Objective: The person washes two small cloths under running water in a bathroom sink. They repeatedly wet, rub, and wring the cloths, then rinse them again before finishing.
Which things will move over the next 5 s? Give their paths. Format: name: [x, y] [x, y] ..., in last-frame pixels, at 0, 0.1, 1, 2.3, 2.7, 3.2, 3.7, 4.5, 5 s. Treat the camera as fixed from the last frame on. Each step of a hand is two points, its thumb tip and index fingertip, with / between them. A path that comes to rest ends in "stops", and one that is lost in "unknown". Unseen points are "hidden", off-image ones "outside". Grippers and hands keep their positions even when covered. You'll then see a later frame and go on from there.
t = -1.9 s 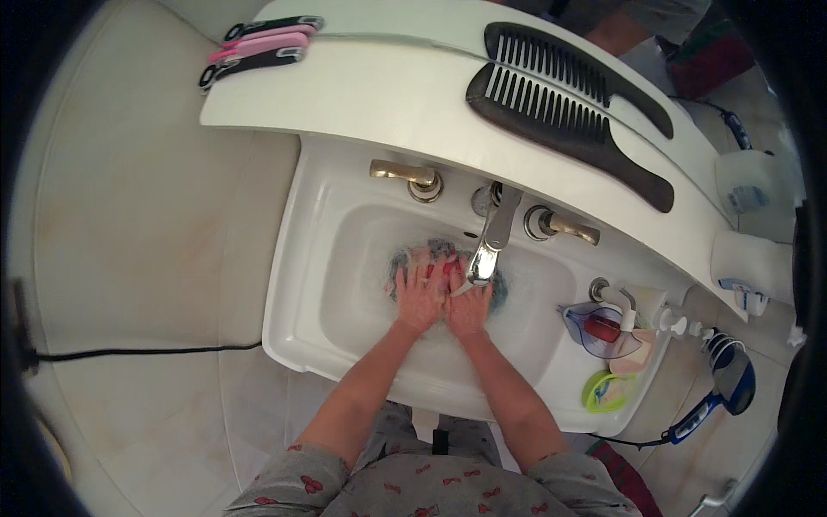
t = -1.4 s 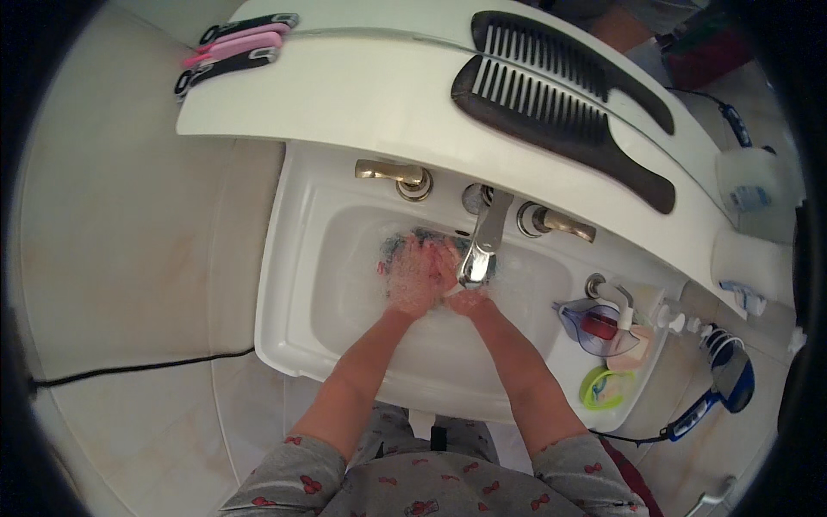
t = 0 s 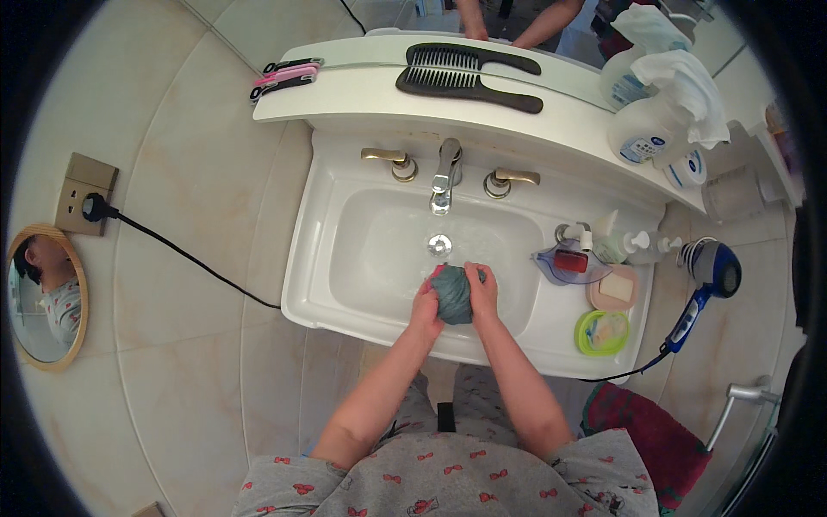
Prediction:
pink and grey cloth bundle: [452, 293] [458, 293] [455, 271] [388, 295] stops
metal drain stopper: [439, 244] [439, 244] [439, 244] [442, 249] [454, 265] [470, 289] [496, 308] stops
left hand: [436, 281]/[443, 268] [444, 285]/[452, 272] [441, 255]/[445, 254] [394, 307]/[384, 289] [394, 306]/[385, 287] [392, 302]/[382, 286] stops
right hand: [465, 265]/[468, 264] [472, 260]/[467, 261] [468, 239]/[461, 247] [453, 281]/[444, 261] [444, 254]/[439, 245] [477, 298]/[476, 283] [504, 315]/[501, 302] stops

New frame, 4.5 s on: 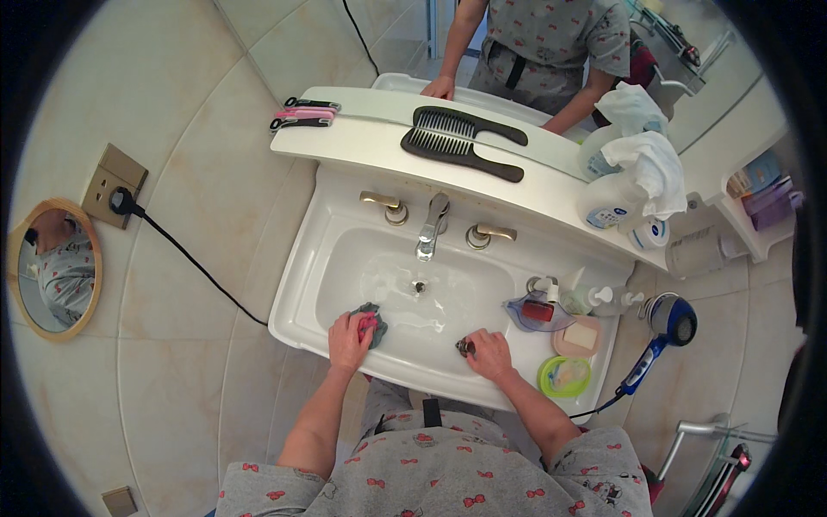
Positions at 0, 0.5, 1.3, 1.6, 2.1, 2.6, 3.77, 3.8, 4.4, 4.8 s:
metal drain stopper: [465, 346] [464, 345] [464, 345] [464, 345] [464, 345] [380, 279] [432, 267] [430, 268] [382, 257] [418, 284]
right hand: [472, 354]/[471, 343] [472, 354]/[472, 342] [472, 355]/[471, 341] [472, 354]/[471, 341] [472, 353]/[472, 340] [390, 288]/[392, 273] [428, 269]/[438, 269] [429, 268]/[439, 268] [386, 260]/[392, 257] [418, 285]/[429, 280]

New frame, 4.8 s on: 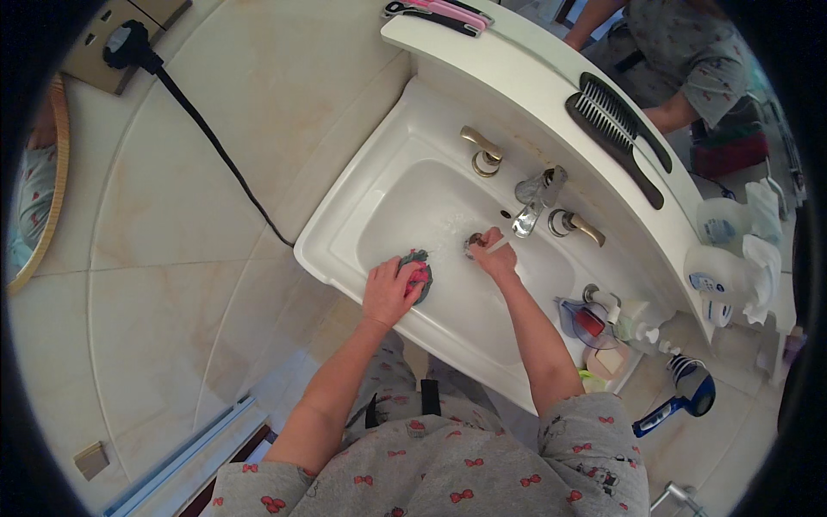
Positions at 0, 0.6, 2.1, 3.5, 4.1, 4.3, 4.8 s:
pink and grey cloth bundle: [417, 275] [418, 274] [491, 245] [496, 261] [494, 264] [493, 269] [483, 256]
left hand: [420, 285]/[417, 266] [421, 286]/[420, 264] [488, 226]/[486, 218] [494, 240]/[496, 234] [498, 248]/[498, 251] [498, 245]/[499, 242] [491, 241]/[497, 236]
right hand: [474, 244]/[485, 241] [473, 281]/[476, 253] [516, 280]/[525, 275] [520, 253]/[503, 254] [475, 284]/[482, 275] [502, 294]/[513, 283] [454, 259]/[475, 235]

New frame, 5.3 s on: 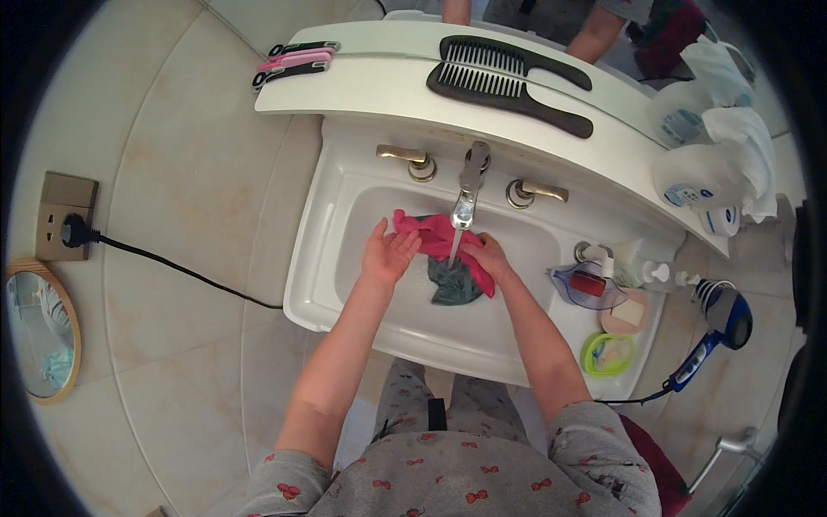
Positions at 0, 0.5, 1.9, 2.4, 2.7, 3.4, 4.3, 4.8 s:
pink and grey cloth bundle: [448, 255] [437, 257] [430, 270] [438, 267] [425, 252] [430, 260] [435, 247] [427, 242]
left hand: [382, 219]/[398, 226] [405, 270]/[409, 273] [415, 253]/[436, 251] [419, 254]/[426, 248] [408, 263]/[403, 264] [418, 260]/[427, 265] [400, 253]/[391, 248] [426, 243]/[450, 251]
right hand: [461, 249]/[472, 236] [462, 260]/[474, 244] [405, 289]/[412, 274] [450, 244]/[454, 242] [438, 269]/[454, 249] [446, 272]/[457, 250] [454, 263]/[472, 247] [443, 257]/[455, 245]

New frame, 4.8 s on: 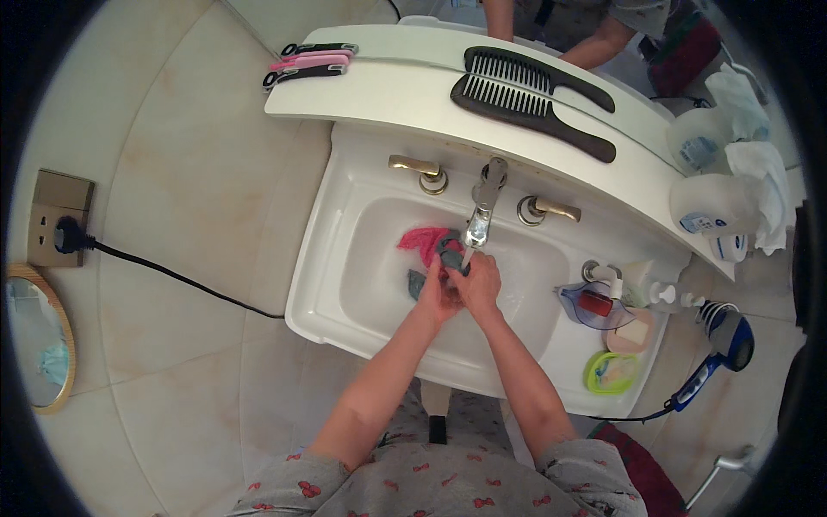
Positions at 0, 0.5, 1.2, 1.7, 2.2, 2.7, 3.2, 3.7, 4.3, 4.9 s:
pink and grey cloth bundle: [435, 255] [491, 265] [474, 270] [458, 265] [464, 253] [488, 254] [481, 263] [479, 262] [479, 263] [483, 269]
left hand: [435, 256]/[458, 265] [463, 245]/[482, 257] [471, 260]/[480, 261] [479, 275]/[471, 271] [482, 270]/[467, 252] [486, 274]/[473, 241] [496, 262]/[470, 227] [486, 268]/[476, 238] [486, 239]/[482, 226] [458, 244]/[485, 245]
right hand: [452, 271]/[464, 259] [516, 248]/[519, 252] [479, 225]/[461, 229] [444, 233]/[446, 240] [463, 226]/[468, 223] [498, 235]/[517, 221] [482, 205]/[481, 191] [506, 234]/[507, 228] [487, 194]/[488, 214] [499, 244]/[493, 238]

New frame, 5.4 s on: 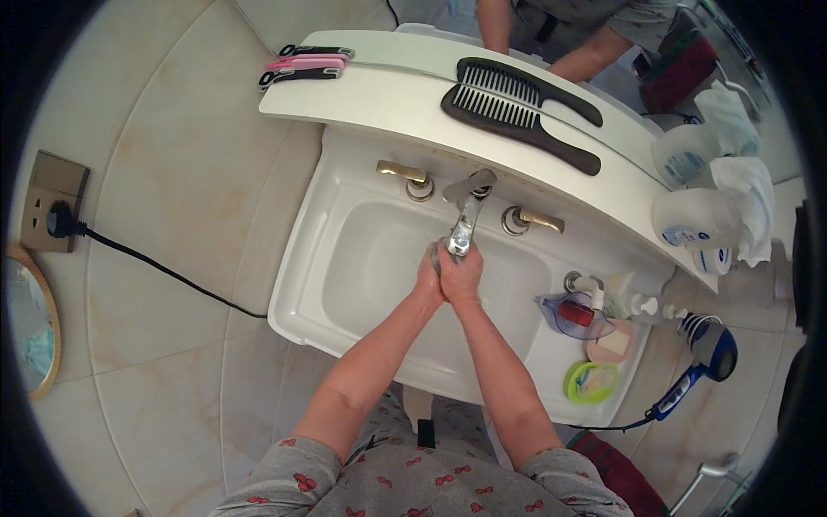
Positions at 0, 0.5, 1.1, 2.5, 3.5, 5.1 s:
pink and grey cloth bundle: [441, 262] [450, 274] [486, 238] [448, 251] [469, 297] [488, 347]
left hand: [432, 243]/[453, 246] [457, 255]/[458, 254] [486, 247]/[483, 249] [445, 241]/[460, 238] [475, 301]/[473, 288] [489, 355]/[498, 348]
right hand: [438, 244]/[449, 245] [463, 234]/[453, 232] [509, 246]/[502, 234] [461, 215]/[471, 174] [494, 254]/[456, 247] [459, 294]/[443, 294]

